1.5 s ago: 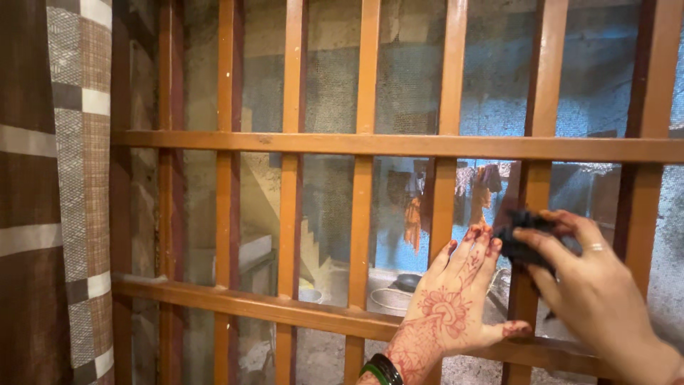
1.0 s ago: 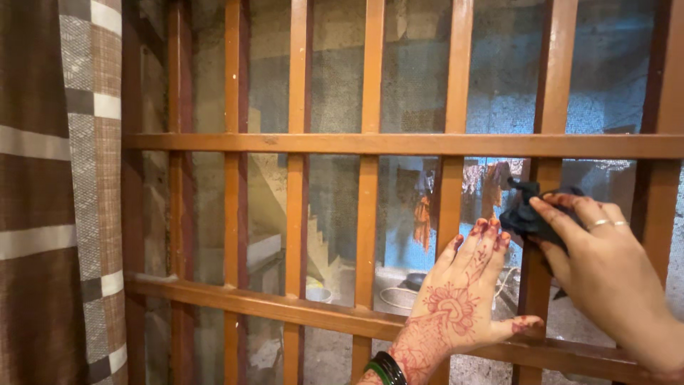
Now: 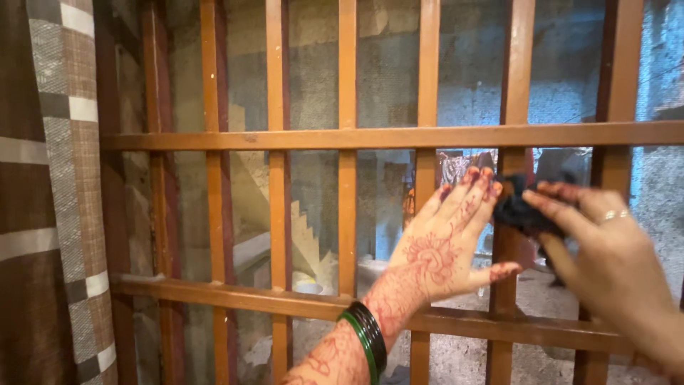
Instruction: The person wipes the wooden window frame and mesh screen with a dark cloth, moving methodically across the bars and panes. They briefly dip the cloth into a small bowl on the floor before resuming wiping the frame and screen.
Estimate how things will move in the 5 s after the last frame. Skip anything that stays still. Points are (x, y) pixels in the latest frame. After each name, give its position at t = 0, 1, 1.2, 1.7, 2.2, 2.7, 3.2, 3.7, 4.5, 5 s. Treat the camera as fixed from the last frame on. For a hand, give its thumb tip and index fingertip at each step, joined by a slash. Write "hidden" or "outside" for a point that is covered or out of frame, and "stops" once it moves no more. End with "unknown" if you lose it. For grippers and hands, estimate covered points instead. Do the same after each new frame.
dark cloth: (524, 209) (509, 157) (534, 160) (570, 156) (526, 153) (629, 153) (533, 163) (593, 160) (611, 189) (585, 196)
left hand: (518, 270)/(491, 179) (514, 226)/(480, 141) (524, 223)/(477, 139) (532, 229)/(471, 137) (516, 225)/(464, 138) (527, 224)/(468, 134) (525, 236)/(476, 142) (593, 245)/(546, 140) (564, 262)/(541, 136) (547, 262)/(532, 150)
right hand: (541, 237)/(535, 196) (525, 191)/(507, 149) (553, 192)/(536, 145) (585, 189)/(570, 137) (549, 180)/(527, 135) (646, 183)/(630, 134) (548, 195)/(534, 139) (610, 188)/(598, 141) (613, 208)/(622, 163) (580, 214)/(593, 184)

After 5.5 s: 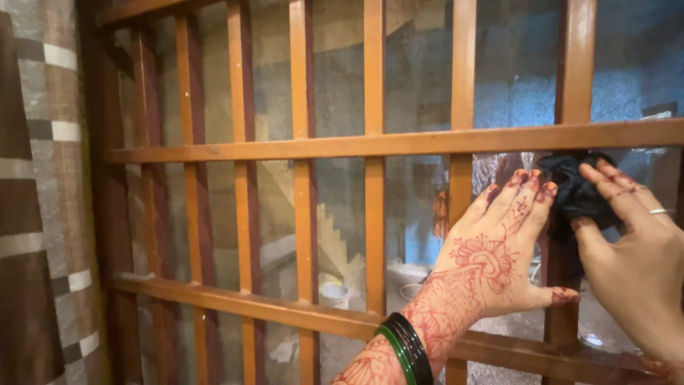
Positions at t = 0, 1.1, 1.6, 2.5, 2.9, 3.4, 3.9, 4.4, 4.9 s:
dark cloth: (576, 189) (581, 228) (586, 306) (592, 295) (595, 276) (611, 292) (564, 287) (557, 283) (562, 204)
left hand: (575, 299)/(541, 181) (567, 364)/(534, 243) (577, 376)/(543, 248) outside/(545, 265) outside/(544, 271) outside/(528, 282) outside/(507, 268) (555, 381)/(512, 266) (574, 357)/(529, 253)
right hand: (581, 213)/(590, 168) (580, 232)/(590, 198) (587, 320)/(605, 278) (595, 299)/(607, 257) (586, 270)/(605, 241) (614, 308)/(622, 256) (594, 338)/(558, 272) (585, 314)/(558, 288) (601, 245)/(563, 215)

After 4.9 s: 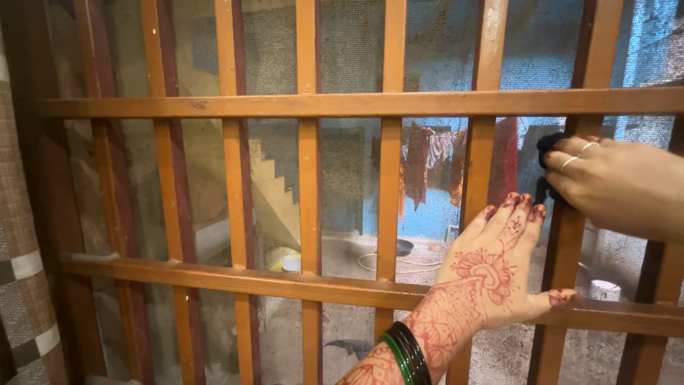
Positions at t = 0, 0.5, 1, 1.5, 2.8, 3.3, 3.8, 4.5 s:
dark cloth: (550, 156) (545, 212) (551, 151) (548, 228) outside (660, 265) (653, 267) (666, 245)
left hand: (572, 293)/(529, 203) (580, 295)/(530, 202) (583, 288)/(533, 192) (585, 303)/(534, 210) (663, 325)/(625, 225) (658, 339)/(619, 221) (658, 341)/(620, 222) (664, 343)/(626, 223)
right hand: (585, 193)/(550, 167) (590, 260)/(570, 232) (586, 175)/(551, 147) (556, 302)/(552, 236) outside (677, 274)/(680, 232) (675, 267)/(673, 239) (676, 256)/(683, 224)

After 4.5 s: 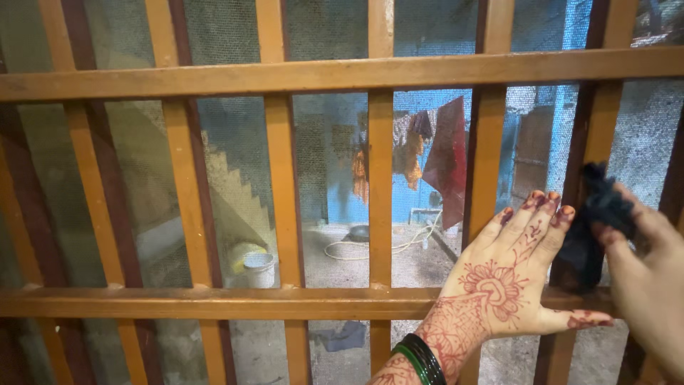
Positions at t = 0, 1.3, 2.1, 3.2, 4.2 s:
dark cloth: (594, 221) (577, 158) (577, 248) (586, 163) (628, 236)
left hand: (599, 327)/(558, 204) (603, 317)/(554, 194) (616, 316)/(560, 193) (622, 312)/(563, 196) (618, 326)/(573, 208)
right hand: (604, 232)/(608, 199) (592, 200)/(573, 149) (608, 290)/(581, 253) (603, 214)/(572, 181) (642, 284)/(621, 242)

